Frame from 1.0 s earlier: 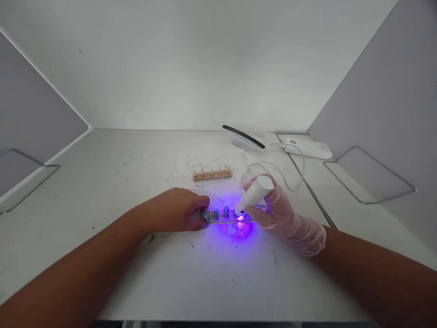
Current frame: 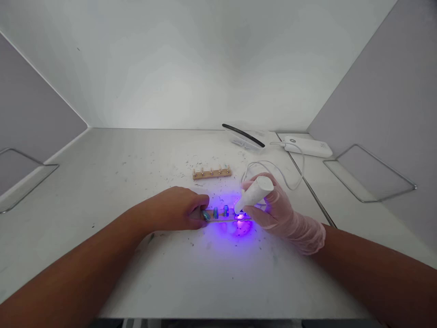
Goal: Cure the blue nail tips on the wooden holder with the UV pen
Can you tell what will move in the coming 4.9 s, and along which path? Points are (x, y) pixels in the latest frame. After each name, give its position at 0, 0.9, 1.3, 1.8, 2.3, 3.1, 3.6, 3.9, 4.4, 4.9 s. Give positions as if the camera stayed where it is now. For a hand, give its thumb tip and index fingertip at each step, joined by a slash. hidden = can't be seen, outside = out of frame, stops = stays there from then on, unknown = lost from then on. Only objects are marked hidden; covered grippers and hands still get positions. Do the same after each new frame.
left hand: (201, 221)/(193, 217) (202, 222)/(194, 217) (202, 221)/(194, 217) (201, 222)/(193, 217) (202, 221)/(193, 217) (201, 222)/(193, 217) (202, 222)/(194, 218) (202, 222)/(194, 217) (199, 220)/(193, 215) (192, 221)/(188, 216)

